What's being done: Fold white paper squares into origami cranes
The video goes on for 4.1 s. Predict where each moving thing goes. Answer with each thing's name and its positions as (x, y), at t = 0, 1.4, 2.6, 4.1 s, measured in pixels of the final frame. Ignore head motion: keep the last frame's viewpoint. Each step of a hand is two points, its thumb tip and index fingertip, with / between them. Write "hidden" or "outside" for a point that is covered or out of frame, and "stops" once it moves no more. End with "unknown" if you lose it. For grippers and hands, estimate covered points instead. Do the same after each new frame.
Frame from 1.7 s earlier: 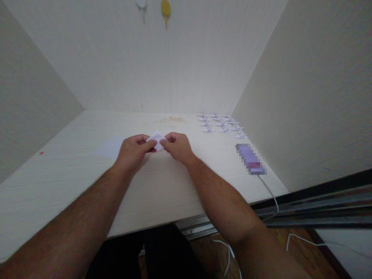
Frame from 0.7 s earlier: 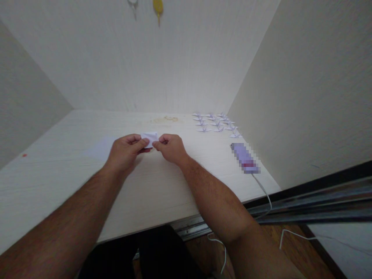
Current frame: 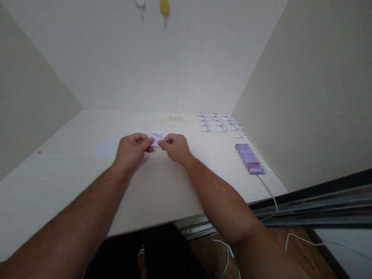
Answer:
folded white origami paper: (155, 139) (161, 145) (163, 149) (158, 148)
left hand: (157, 139)/(153, 142) (162, 146)/(158, 145) (163, 150)/(161, 151) (156, 140)/(155, 141)

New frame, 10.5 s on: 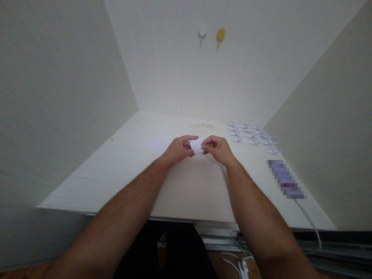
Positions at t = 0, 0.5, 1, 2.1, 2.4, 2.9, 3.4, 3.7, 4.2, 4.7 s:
left hand: (195, 154)/(198, 138) (195, 155)/(199, 136) (195, 154)/(199, 136) (201, 152)/(198, 145) (200, 152)/(198, 145) (198, 152)/(196, 150) (198, 147)/(195, 148) (197, 147)/(194, 149) (196, 149)/(195, 150) (197, 151)/(195, 151)

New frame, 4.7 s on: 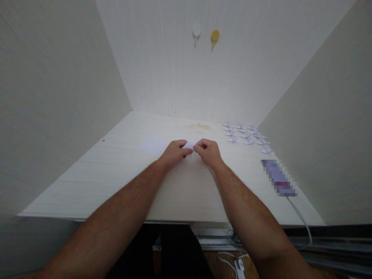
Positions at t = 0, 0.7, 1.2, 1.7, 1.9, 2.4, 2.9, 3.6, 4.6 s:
folded white origami paper: (190, 148) (191, 150) (190, 151) (189, 152) (189, 152) (190, 150) (184, 141) (192, 145) (190, 147)
left hand: (192, 151)/(190, 152) (192, 149)/(190, 150) (190, 151)/(189, 152) (189, 149)/(187, 150) (189, 148)/(188, 150) (190, 145)/(186, 148) (183, 138)/(180, 143) (188, 146)/(187, 147) (190, 148)/(188, 149)
right hand: (195, 147)/(197, 150) (195, 147)/(197, 151) (193, 150)/(195, 153) (192, 152)/(195, 156) (192, 152)/(195, 155) (191, 149)/(193, 152) (189, 153)/(190, 148) (197, 144)/(197, 145) (196, 144)/(197, 146)

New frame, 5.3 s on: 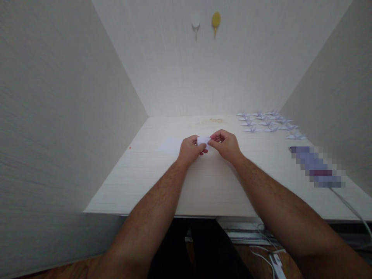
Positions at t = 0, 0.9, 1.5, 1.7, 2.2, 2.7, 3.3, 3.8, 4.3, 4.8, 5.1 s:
right hand: (209, 142)/(212, 139) (210, 143)/(208, 145) (209, 142)/(210, 143) (206, 146)/(207, 141) (209, 141)/(210, 140) (208, 143)/(211, 145) stops

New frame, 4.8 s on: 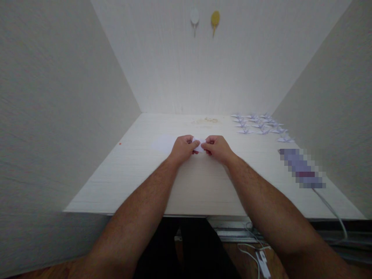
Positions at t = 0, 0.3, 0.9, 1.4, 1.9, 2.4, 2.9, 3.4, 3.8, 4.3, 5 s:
left hand: (200, 142)/(196, 146) (200, 141)/(197, 146) (199, 140)/(197, 143) (201, 141)/(196, 143) (196, 137)/(195, 141) (199, 141)/(197, 140) (199, 142)/(197, 143) (198, 141)/(196, 142) (198, 141)/(195, 141) (201, 142)/(197, 142) (198, 142)/(197, 135)
right hand: (202, 145)/(206, 147) (202, 146)/(205, 146) (202, 144)/(206, 145) (202, 143)/(206, 146) (202, 145)/(205, 147) (203, 145)/(205, 147) (201, 146)/(203, 147) (199, 144)/(204, 150) (200, 144)/(204, 148) (202, 141)/(204, 142) (204, 143)/(200, 142)

